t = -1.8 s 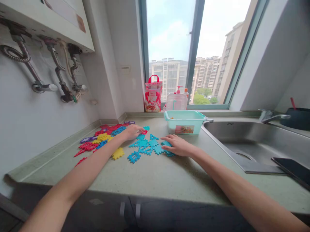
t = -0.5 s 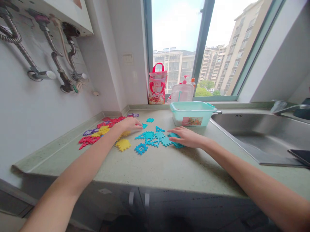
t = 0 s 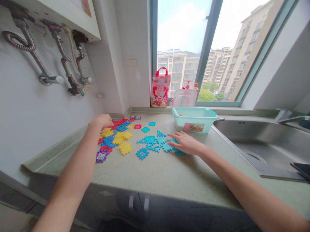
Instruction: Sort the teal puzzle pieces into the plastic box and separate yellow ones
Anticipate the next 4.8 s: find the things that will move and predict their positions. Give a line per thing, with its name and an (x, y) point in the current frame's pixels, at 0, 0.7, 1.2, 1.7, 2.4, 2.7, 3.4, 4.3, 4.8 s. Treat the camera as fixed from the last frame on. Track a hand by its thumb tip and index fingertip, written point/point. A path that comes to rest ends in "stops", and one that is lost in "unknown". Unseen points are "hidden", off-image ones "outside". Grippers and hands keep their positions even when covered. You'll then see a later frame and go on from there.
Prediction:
small teal square piece: (152, 124) (152, 124) (152, 124) (152, 122) (152, 132) hidden hidden hidden hidden
stack of teal puzzle pieces: (176, 148) (176, 148) (176, 148) (176, 148) (176, 148) (176, 148) (178, 144) (169, 147) (167, 146)
right hand: (168, 143)/(167, 135) (172, 142)/(170, 140) (172, 141)/(170, 141) (172, 140)/(169, 140) (176, 144)/(171, 139) (184, 144)/(173, 139) (183, 145)/(176, 140) (168, 152)/(165, 144) (171, 145)/(169, 138)

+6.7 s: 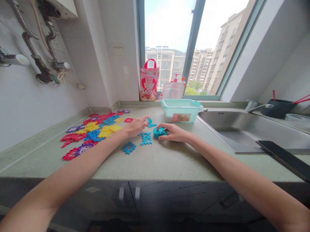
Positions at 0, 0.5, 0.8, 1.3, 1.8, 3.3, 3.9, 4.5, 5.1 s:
stack of teal puzzle pieces: (159, 133) (160, 132) (162, 133) (159, 131) (162, 133) (167, 132) (164, 131) stops
blue-teal square frame piece: (129, 148) (129, 148) (129, 148) (146, 128) (150, 126) (157, 129) hidden hidden hidden
left hand: (150, 122)/(152, 121) (158, 131)/(160, 125) (132, 149)/(139, 138) (147, 134)/(148, 126) (150, 130)/(152, 124) (162, 136)/(161, 128) (165, 139)/(163, 119) (161, 137)/(161, 120) (163, 139)/(164, 122)
right hand: (160, 139)/(156, 132) (163, 136)/(160, 125) (161, 139)/(156, 131) (161, 138)/(159, 132) (166, 138)/(163, 130) (174, 133)/(172, 130) (168, 136)/(165, 129) (173, 132)/(171, 128) (168, 127)/(165, 123)

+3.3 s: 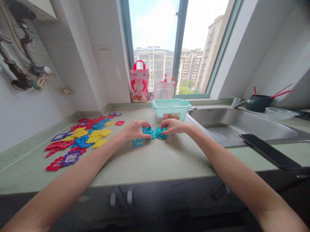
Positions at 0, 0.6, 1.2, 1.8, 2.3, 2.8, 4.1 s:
left hand: (152, 138)/(151, 129) (155, 140)/(153, 120) (151, 138)/(151, 121) (154, 141)/(154, 123) (148, 141)/(151, 123) (145, 127)/(143, 117) (131, 134)/(130, 132)
right hand: (164, 134)/(162, 130) (157, 137)/(155, 130) (163, 133)/(161, 129) (157, 128)/(154, 124) (155, 142)/(147, 124) (153, 138)/(148, 132) (144, 135)/(141, 131)

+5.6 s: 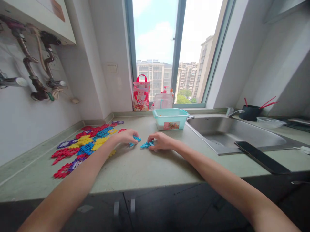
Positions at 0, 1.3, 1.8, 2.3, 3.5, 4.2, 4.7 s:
teal triangle piece: (137, 139) (159, 110) hidden hidden hidden hidden hidden
yellow square puzzle piece: (107, 151) (107, 151) (107, 151) (107, 151) (140, 155) (130, 149) (130, 149)
bunch of yellow puzzle pieces: (101, 143) (101, 143) (101, 143) (101, 143) (142, 147) (139, 142) (139, 140)
left hand: (136, 144)/(138, 140) (164, 105)/(158, 105) (126, 123)/(125, 125) (102, 147)/(106, 142) (143, 137)/(141, 135) (94, 140)/(91, 138) (83, 148)/(92, 138)
right hand: (150, 148)/(148, 144) (180, 118)/(181, 111) (180, 120)/(180, 113) (167, 131)/(158, 126) (142, 154)/(136, 140) (140, 154)/(136, 141) (140, 154)/(137, 142)

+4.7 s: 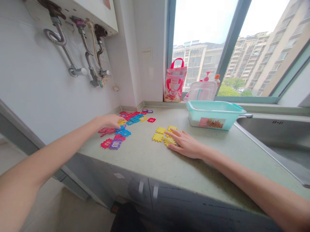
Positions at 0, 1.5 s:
right hand: (168, 146)/(164, 133) (128, 123)/(128, 118)

